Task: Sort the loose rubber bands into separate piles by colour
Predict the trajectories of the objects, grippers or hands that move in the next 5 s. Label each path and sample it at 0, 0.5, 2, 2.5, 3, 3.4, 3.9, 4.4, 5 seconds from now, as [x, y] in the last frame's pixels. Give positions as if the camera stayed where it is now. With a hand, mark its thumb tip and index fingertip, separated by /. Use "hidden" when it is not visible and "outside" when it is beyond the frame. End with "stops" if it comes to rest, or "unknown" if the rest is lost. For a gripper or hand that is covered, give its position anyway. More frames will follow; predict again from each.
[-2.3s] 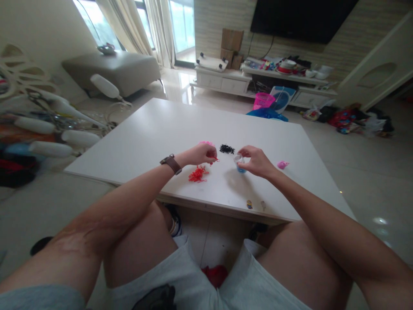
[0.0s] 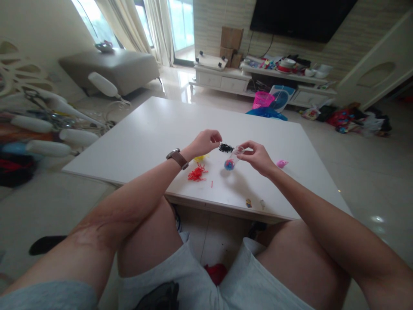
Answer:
pinch of red rubber bands: hidden hidden [203, 166] [205, 168] [215, 155] [228, 157] hidden hidden hidden
left hand: [217, 144]/[220, 143] [202, 167]/[203, 165] [200, 164]/[205, 165] [201, 165]/[203, 167] [212, 156]/[213, 158] [224, 158]/[225, 160] [218, 151]/[220, 152] [203, 163]/[207, 165] [200, 168]/[202, 169]
right hand: [236, 156]/[239, 150] [235, 159]/[239, 153] [232, 164]/[234, 158] [233, 164]/[234, 158] [232, 164]/[232, 158] [230, 165]/[230, 158] [231, 165]/[232, 158] stops

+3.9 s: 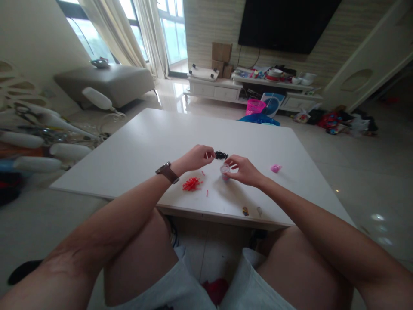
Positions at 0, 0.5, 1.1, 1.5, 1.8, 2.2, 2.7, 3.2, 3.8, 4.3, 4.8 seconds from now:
small clear bottle with coloured bands: [225, 171] [223, 173] [224, 174] [224, 174] [224, 174] [223, 175] [224, 174] [223, 174] [223, 175] [222, 174] [218, 178]
pinch of red rubber bands: hidden hidden hidden hidden hidden [199, 179] [199, 178] [210, 166] [223, 166] [223, 163] hidden
left hand: [211, 160]/[213, 162] [197, 172]/[202, 175] [195, 178]/[196, 179] [197, 176]/[196, 178] [196, 175]/[196, 175] [198, 179]/[199, 178] [195, 179]/[197, 181] [208, 167]/[208, 169] [224, 167]/[225, 168] [220, 162]/[222, 162] [194, 184]/[196, 181]

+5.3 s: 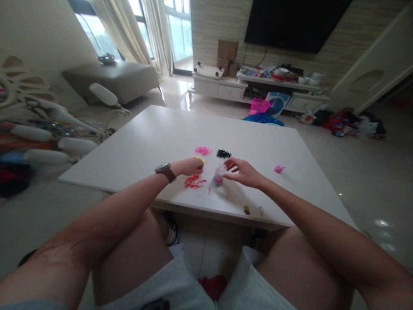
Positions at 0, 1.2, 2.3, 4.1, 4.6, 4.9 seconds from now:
small clear bottle with coloured bands: [219, 176] [225, 167] [230, 177] [189, 167] [182, 166] [183, 166]
pinch of red rubber bands: [199, 173] [214, 162] [222, 159] hidden hidden hidden
small red rubber band: hidden hidden hidden [200, 174] [211, 169] [191, 152]
left hand: [199, 172]/[199, 174] [220, 162]/[218, 159] [223, 155]/[223, 155] [193, 160]/[198, 153] [190, 164]/[192, 153] [190, 166]/[193, 153]
right hand: [224, 176]/[224, 168] [223, 169]/[220, 162] [220, 166]/[224, 163] [207, 163]/[205, 154] [214, 169]/[212, 172] [193, 153]/[194, 153]

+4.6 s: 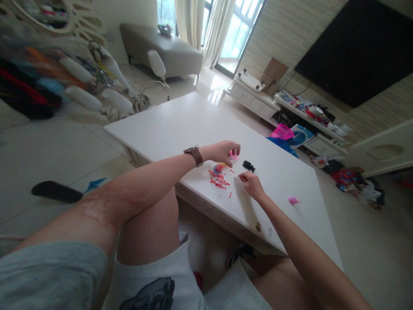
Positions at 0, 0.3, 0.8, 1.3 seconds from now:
small clear bottle with coloured bands: [223, 165] [225, 166] [223, 161] [218, 154]
small red rubber band: [238, 177] [240, 158] hidden hidden
left hand: [231, 167]/[237, 158] [232, 168]/[239, 159] [230, 161]/[235, 152] [225, 152]/[225, 147]
right hand: [242, 178]/[238, 179] [242, 160]/[241, 159] [236, 169]/[237, 168] [224, 173]/[224, 175]

